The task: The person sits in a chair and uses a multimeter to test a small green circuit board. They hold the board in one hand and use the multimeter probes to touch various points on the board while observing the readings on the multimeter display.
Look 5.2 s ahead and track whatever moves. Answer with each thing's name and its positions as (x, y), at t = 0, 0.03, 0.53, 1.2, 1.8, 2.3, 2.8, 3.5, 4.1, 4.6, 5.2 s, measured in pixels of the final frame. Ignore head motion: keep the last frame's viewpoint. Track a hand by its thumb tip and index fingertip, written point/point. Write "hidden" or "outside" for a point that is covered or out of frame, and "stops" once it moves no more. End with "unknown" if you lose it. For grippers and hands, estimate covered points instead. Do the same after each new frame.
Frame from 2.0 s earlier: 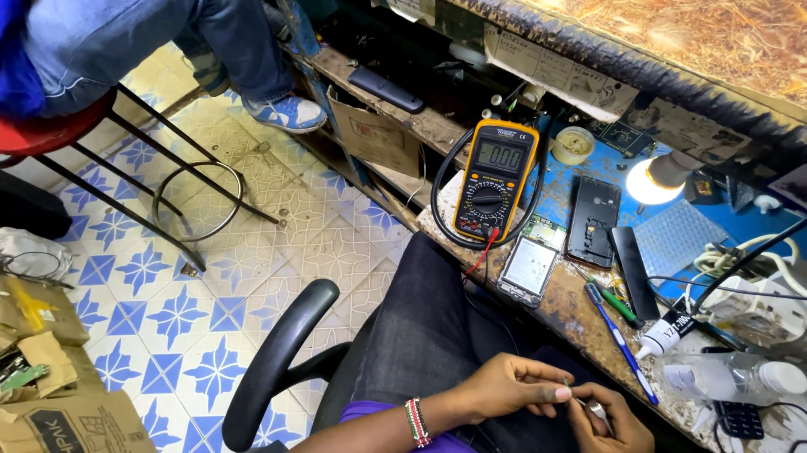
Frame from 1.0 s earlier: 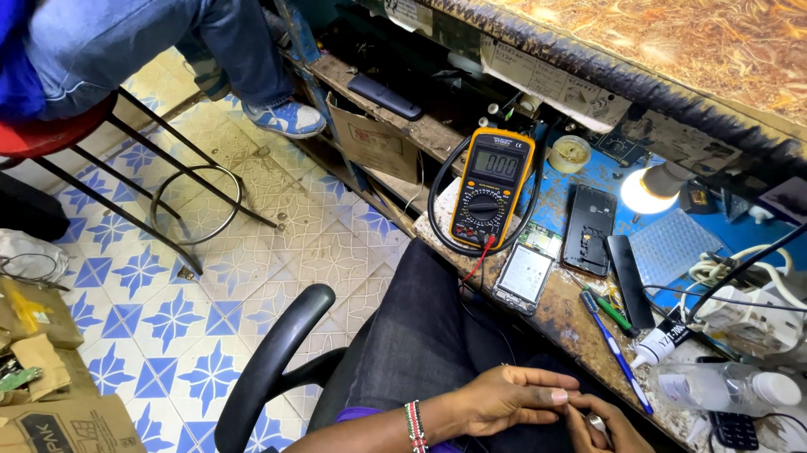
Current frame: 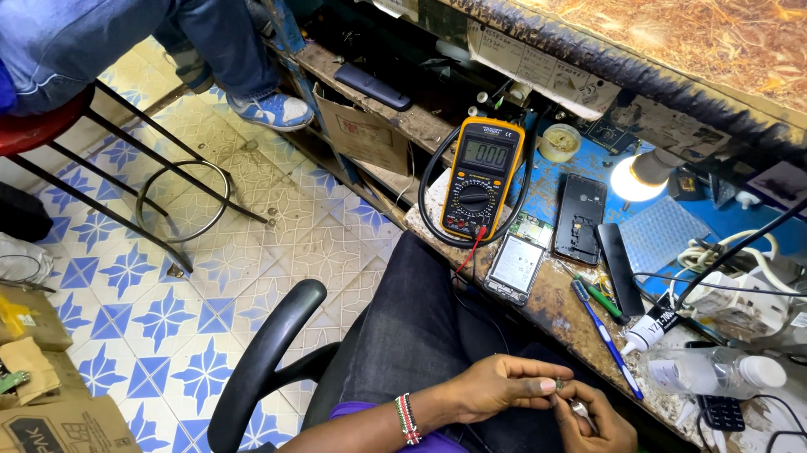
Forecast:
small green circuit board: (559, 383) (559, 382) (558, 384) (573, 368) (588, 379) (595, 436) outside outside outside (597, 444) (589, 415)
white USB charging cable: (579, 409) (579, 409) (580, 412) outside outside (574, 398) (579, 392) stops
left hand: (552, 386)/(570, 374) (551, 385)/(569, 373) (554, 390)/(570, 374) (534, 365)/(550, 356) (551, 355)/(566, 371) (572, 420)/(585, 423) outside/(611, 429) outside/(606, 437) outside/(605, 437) outside/(590, 427) (576, 427)/(558, 408)
right hand: (556, 392)/(559, 393) (555, 392)/(559, 393) (560, 395)/(560, 393) (554, 403)/(560, 399) outside (549, 386)/(555, 379) (554, 379)/(560, 377) (553, 380)/(558, 376) (550, 378)/(556, 376) (554, 375)/(558, 368) (555, 383)/(554, 375)

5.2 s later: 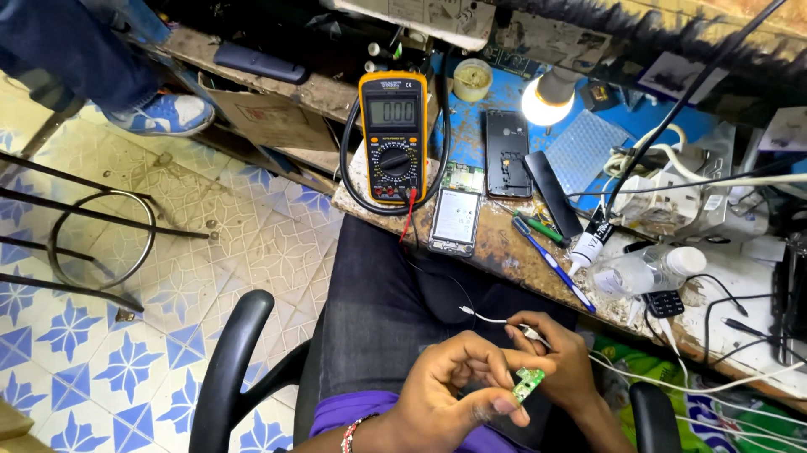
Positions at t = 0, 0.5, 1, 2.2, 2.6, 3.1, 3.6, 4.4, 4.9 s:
small green circuit board: (527, 383) (519, 317) (522, 319) (481, 312) (466, 398) (511, 419) outside outside outside
white USB charging cable: (531, 333) (554, 340) (554, 339) (560, 340) (553, 344) (537, 348) (538, 362) stops
left hand: (515, 400)/(498, 382) (512, 324)/(503, 314) (518, 316)/(515, 317) (465, 311)/(499, 312) (426, 395)/(493, 399) (469, 426)/(554, 421) outside/(598, 451) outside outside/(554, 419)
right hand: (512, 334)/(510, 327) (532, 331)/(535, 319) (531, 330)/(530, 322) (542, 328)/(541, 320) (533, 334)/(533, 325) (520, 343)/(521, 337) (518, 355)/(516, 347) stops

